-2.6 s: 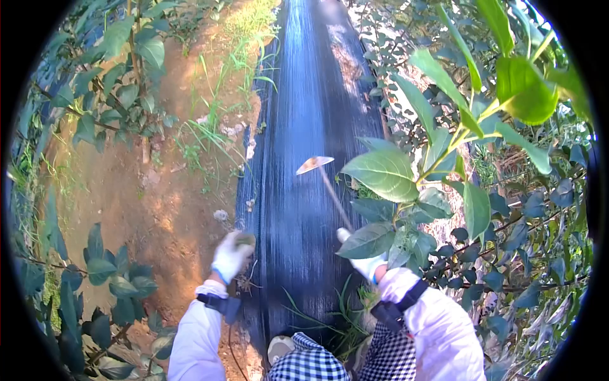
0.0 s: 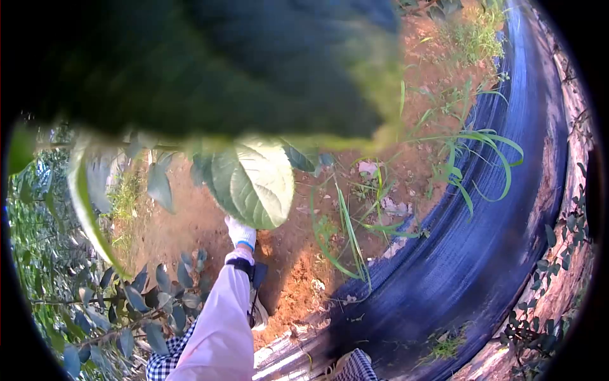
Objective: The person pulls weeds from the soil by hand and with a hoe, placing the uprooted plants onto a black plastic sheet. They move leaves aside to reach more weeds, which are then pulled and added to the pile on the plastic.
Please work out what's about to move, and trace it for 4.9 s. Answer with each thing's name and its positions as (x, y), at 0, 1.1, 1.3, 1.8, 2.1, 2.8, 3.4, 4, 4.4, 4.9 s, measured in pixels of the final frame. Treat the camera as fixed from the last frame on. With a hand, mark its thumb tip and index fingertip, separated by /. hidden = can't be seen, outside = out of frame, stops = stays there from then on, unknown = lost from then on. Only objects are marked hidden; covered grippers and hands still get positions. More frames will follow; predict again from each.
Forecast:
small hand hoe: hidden (498, 222) (498, 222) (496, 221) (496, 221) (494, 220) (494, 221) (509, 240) (498, 241) (499, 240)
handful of long grass weeds: (347, 233) (325, 199) (363, 243) (297, 202) (340, 210) (355, 221) (360, 234) (407, 255) stops

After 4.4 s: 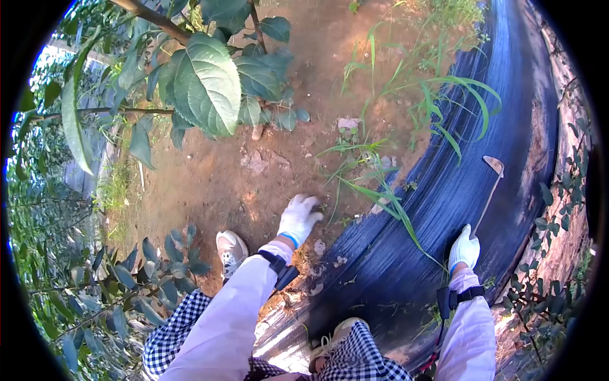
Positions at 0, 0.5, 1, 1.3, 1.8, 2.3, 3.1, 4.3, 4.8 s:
small hand hoe: (491, 193) (492, 193) (492, 191) (492, 190) (491, 188) (479, 203) (484, 186) stops
tuft of thin grass weeds: (357, 152) (357, 152) (357, 152) (357, 152) (352, 149) (346, 147) (354, 163) (418, 189) (503, 207)
left hand: (318, 213)/(315, 207) (360, 225)/(361, 216) (352, 222)/(352, 214) (334, 237)/(337, 231) (325, 159)/(322, 157) (333, 135)/(335, 128) (367, 185)/(368, 176) (405, 184)/(414, 176) (394, 150)/(385, 135)

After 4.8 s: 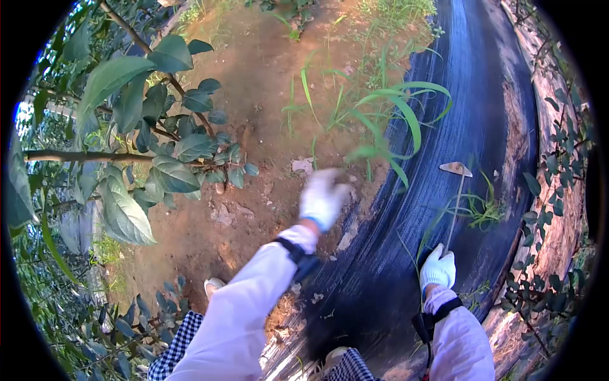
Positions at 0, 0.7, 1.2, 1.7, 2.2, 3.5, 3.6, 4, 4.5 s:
bunch of broad-bladed grass weeds: (376, 119) (376, 119) (376, 119) (376, 119) (376, 119) (377, 145) (390, 138) (363, 113) (455, 105)
left hand: (346, 188)/(336, 173) (267, 148)/(265, 143) (287, 131)/(283, 125) (322, 161)/(322, 151) (289, 175)/(289, 166) (345, 161)/(345, 152) (360, 173)/(359, 153) (349, 152)/(345, 144) (485, 179)/(469, 150)

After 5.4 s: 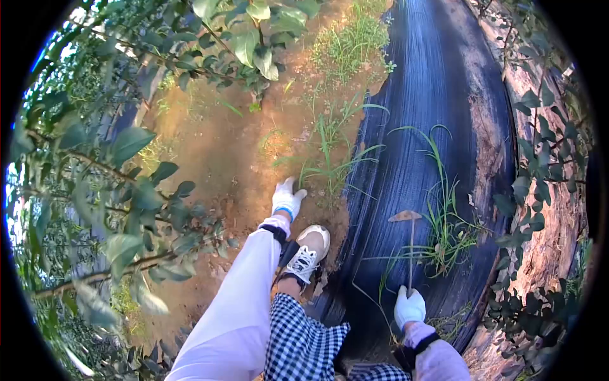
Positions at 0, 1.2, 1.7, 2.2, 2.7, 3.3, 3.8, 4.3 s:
small hand hoe: (412, 242) (430, 187) (432, 191) (433, 190) (431, 191) (429, 190) (424, 187) (423, 185)
bundle of green grass weeds: hidden (230, 133) (226, 141) (233, 132) (241, 122) (258, 121) (311, 137) (300, 162)
left hand: (302, 192)/(292, 179) (239, 141)/(240, 143) (221, 133)/(218, 134) (248, 114)/(248, 113) (249, 121)/(247, 121) (261, 130)/(260, 128) (306, 151)/(306, 142) (292, 175)/(291, 165)
right hand: (405, 287)/(406, 295) (408, 226)/(405, 241) (409, 230)/(406, 245) (407, 229)/(407, 244) (407, 230)/(405, 245) (408, 228)/(406, 243) stops

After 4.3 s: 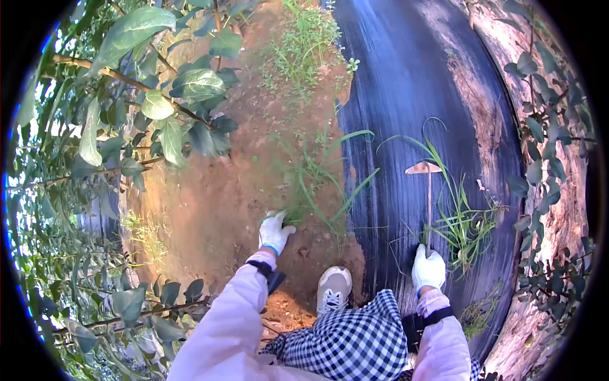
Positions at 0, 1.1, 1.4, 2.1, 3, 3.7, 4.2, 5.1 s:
small hand hoe: (429, 196) (448, 200) stops
bundle of green grass weeds: (293, 210) (334, 210) (312, 186) (353, 245) (293, 159) (343, 153) (338, 129) (286, 109)
left hand: (290, 227)/(286, 216) (340, 242)/(334, 228) (320, 217)/(316, 207) (333, 243)/(332, 234) (295, 172)/(294, 169) (317, 168)/(318, 158) (324, 151)/(322, 142) (286, 136)/(277, 127)

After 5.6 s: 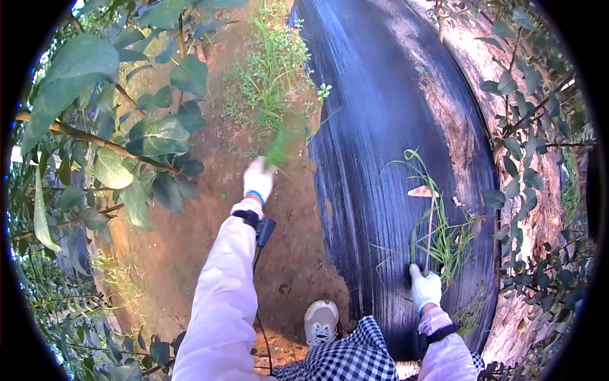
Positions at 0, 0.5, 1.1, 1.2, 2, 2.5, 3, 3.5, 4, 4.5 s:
small hand hoe: (431, 220) (487, 177) (413, 184) stops
bundle of green grass weeds: (278, 146) (407, 168) (456, 195) stops
small weed sprigs: hidden hidden (241, 154) (241, 154) (241, 154) (250, 152) hidden hidden hidden (254, 119)
left hand: (274, 167)/(269, 160) (400, 229)/(401, 188) (245, 168)/(241, 165) (239, 167)/(233, 163) (229, 149)/(222, 139) (258, 156)/(255, 146) (240, 175)/(235, 169) (243, 138)/(236, 133) (261, 124)/(259, 122) (253, 117)/(252, 115)
right hand: (413, 267)/(414, 279) (455, 261)/(448, 269) (398, 236)/(404, 248) (390, 239)/(398, 251) stops

